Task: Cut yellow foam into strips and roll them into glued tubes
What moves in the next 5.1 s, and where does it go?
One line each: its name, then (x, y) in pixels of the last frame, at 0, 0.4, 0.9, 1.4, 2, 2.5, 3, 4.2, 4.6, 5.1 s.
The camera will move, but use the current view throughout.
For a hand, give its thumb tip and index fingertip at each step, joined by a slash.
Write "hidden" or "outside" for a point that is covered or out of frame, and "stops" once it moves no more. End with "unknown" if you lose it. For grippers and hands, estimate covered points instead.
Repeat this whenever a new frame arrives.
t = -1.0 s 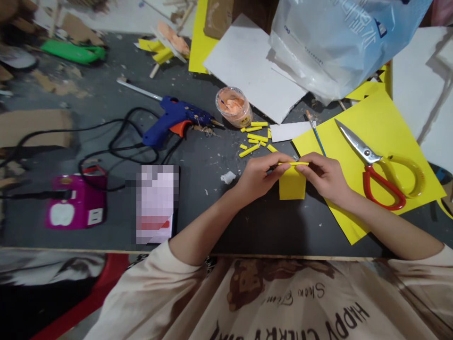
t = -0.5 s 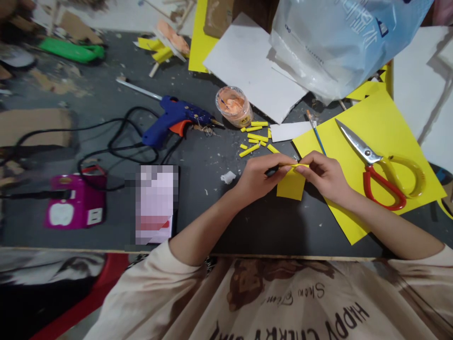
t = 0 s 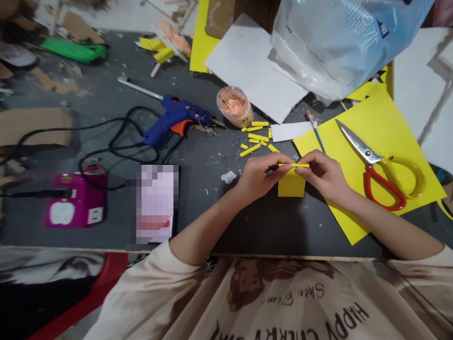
yellow foam strip: (292, 180) (292, 179) (292, 177) (293, 175) (292, 175) (294, 173) (295, 174) (295, 171) (294, 166) (301, 168)
left hand: (293, 166)/(293, 167) (294, 167)/(294, 167) (295, 167)/(292, 167) (295, 166)/(294, 167) (291, 166)/(294, 164) (294, 164)/(294, 163) (292, 164)/(293, 166) (294, 167)/(295, 165) (293, 165)/(294, 166) (299, 175)/(303, 156)

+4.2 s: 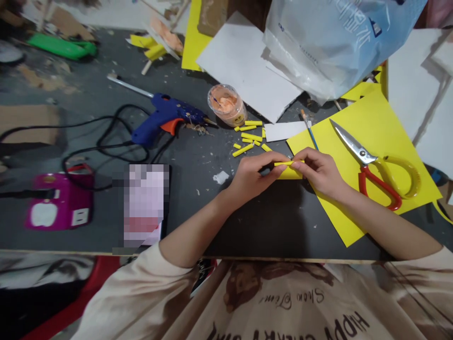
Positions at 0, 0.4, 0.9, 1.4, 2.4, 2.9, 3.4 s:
yellow foam strip: (289, 171) (288, 166) (295, 168) (297, 176) (297, 168) (292, 172) (297, 158)
left hand: (288, 166)/(290, 165) (287, 165)/(288, 165) (293, 175)/(297, 156) (293, 193)/(300, 161) (291, 185)/(292, 163) (291, 170)/(289, 167) (290, 169)/(284, 172)

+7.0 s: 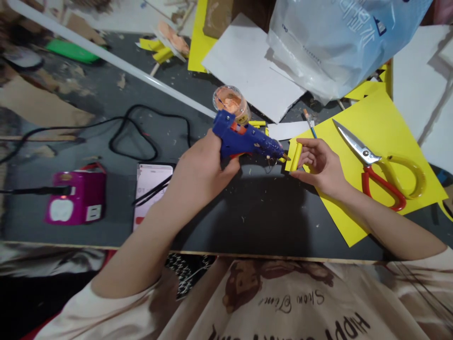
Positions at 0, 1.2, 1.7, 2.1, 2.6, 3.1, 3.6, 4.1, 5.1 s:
blue hot glue gun: (239, 141) (238, 122) (232, 147) (169, 117) (179, 114) stops
left hand: (231, 157)/(227, 135) (229, 148)/(223, 123) (224, 167)/(217, 145) (175, 146)/(154, 132) (254, 148)/(245, 122) (310, 161)/(298, 125) (298, 164)/(297, 133) (300, 163)/(292, 158) (295, 162)/(296, 162)
right hand: (290, 175)/(298, 142) (290, 178)/(292, 149) (291, 172)/(299, 141) (291, 171)/(300, 139) (291, 173)/(300, 141) (292, 172)/(301, 144) (292, 163)/(294, 155) (301, 156)/(306, 157) (294, 163)/(303, 168)

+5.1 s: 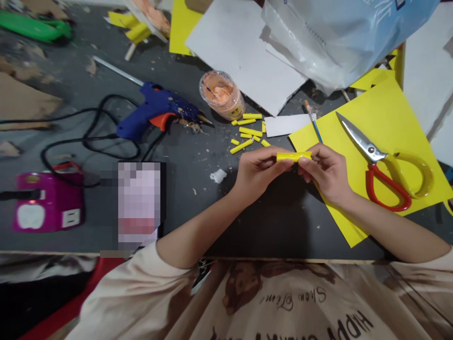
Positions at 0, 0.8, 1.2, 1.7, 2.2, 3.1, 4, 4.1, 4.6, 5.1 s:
left hand: (296, 161)/(296, 161) (298, 161)/(295, 162) (299, 165)/(296, 158) (298, 164)/(295, 160) (297, 165)/(284, 132) unknown
right hand: (294, 161)/(304, 167) (291, 166)/(301, 161) (292, 165)/(302, 161) (292, 165)/(298, 163) (294, 163)/(297, 164) (290, 166)/(293, 155) (297, 162)/(295, 157) (296, 162)/(295, 158) (296, 161)/(294, 162) (294, 164)/(293, 165)

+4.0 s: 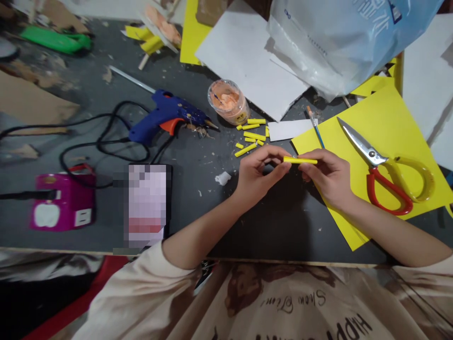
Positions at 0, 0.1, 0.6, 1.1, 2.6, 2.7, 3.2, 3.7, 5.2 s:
yellow foam strip: (300, 161) (300, 161) (300, 162) (298, 165) (294, 164) (295, 163) (295, 165) (293, 168) (299, 174)
left hand: (293, 164)/(290, 162) (294, 164)/(289, 162) (293, 164)/(289, 164) (296, 168)/(297, 165) (297, 168)/(295, 164) (297, 168)/(296, 161) (293, 168)/(295, 166) (293, 168)/(297, 169) (299, 173)/(283, 192)
right hand: (299, 165)/(297, 161) (299, 166)/(297, 162) (299, 165)/(297, 165) (297, 168)/(296, 168) (294, 168)/(293, 169) (296, 166)/(294, 169) (295, 168)/(293, 178) (296, 168)/(303, 185) (293, 175)/(303, 192)

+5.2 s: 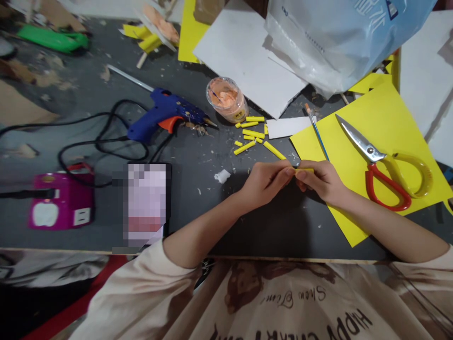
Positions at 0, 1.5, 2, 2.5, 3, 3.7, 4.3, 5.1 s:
right hand: (292, 172)/(302, 188) (299, 162)/(301, 179) (295, 168)/(300, 182) (295, 168)/(300, 182) (297, 164)/(301, 174) (294, 172)/(300, 185) (295, 174)/(301, 190) (298, 167)/(297, 184)

